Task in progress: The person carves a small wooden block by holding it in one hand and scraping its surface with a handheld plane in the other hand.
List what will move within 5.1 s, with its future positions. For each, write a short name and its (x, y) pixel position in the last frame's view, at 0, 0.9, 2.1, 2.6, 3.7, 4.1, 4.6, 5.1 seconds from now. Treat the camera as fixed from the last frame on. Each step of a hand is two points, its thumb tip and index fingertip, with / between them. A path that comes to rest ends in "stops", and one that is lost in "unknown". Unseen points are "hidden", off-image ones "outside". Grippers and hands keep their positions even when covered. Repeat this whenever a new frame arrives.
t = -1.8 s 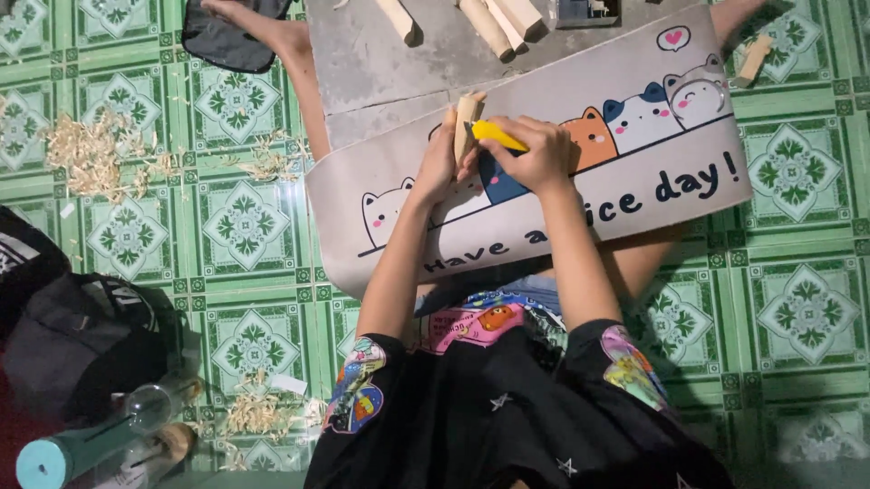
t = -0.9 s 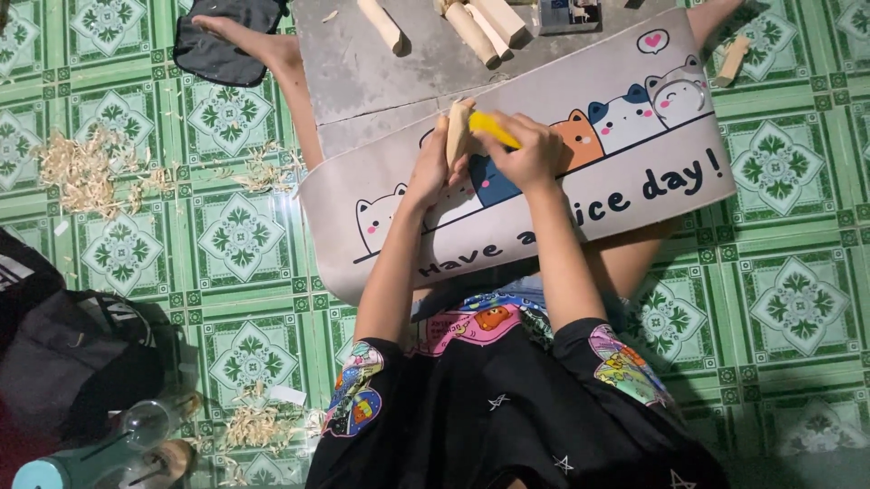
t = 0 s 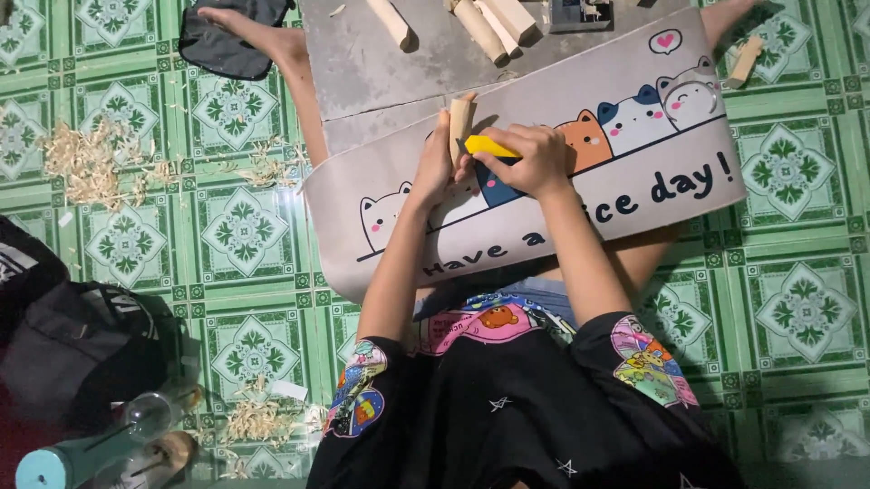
yellow utility knife: (489, 147) (497, 128) (495, 131) (555, 93) (492, 144) stops
left hand: (438, 111)/(468, 132) (443, 103)/(478, 125) (444, 103)/(472, 129) (442, 113)/(483, 112) (439, 107)/(473, 134) (443, 110)/(473, 138) (443, 110)/(472, 132) (444, 104)/(473, 128)
right hand: (473, 152)/(482, 135) (480, 133)/(493, 114) (480, 137)/(489, 117) (546, 92)/(549, 78) (474, 151)/(486, 134) (474, 150)/(485, 133) (474, 147)/(486, 129) (474, 143)/(486, 126)

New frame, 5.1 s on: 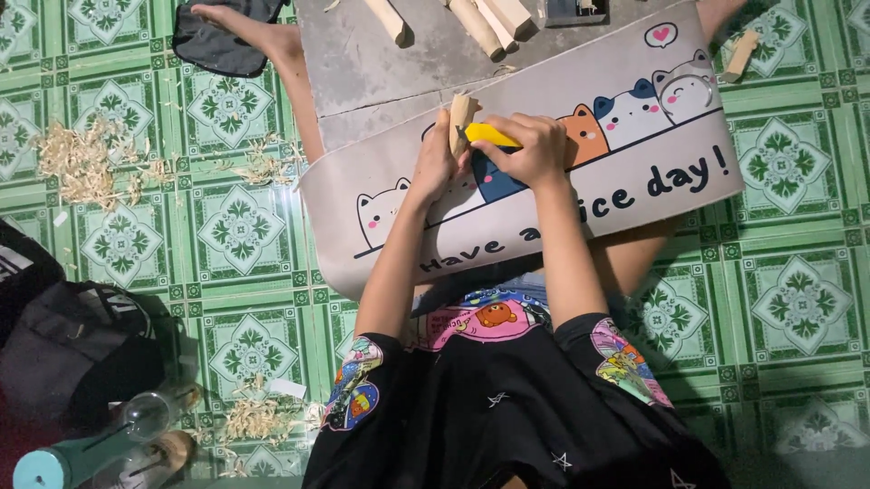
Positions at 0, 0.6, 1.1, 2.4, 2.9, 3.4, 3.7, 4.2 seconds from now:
small pale wooden block: (459, 124) (455, 160) (471, 120) (476, 131) (469, 131) (473, 141) (466, 139) (464, 131)
yellow utility knife: (489, 134) (535, 93) (502, 127) (545, 78) (561, 86) (569, 99) (572, 99) (501, 124)
left hand: (442, 101)/(471, 125) (438, 146)/(465, 176) (454, 97)/(475, 116) (457, 111)/(486, 140) (456, 107)/(476, 150) (475, 122)/(496, 124) (453, 109)/(485, 115) (451, 107)/(470, 109)
right hand: (472, 140)/(484, 123) (522, 89)/(537, 78) (483, 131)/(498, 113) (532, 75)/(545, 65) (549, 84)/(554, 70) (558, 91)/(571, 61) (564, 91)/(552, 86) (485, 132)/(500, 116)

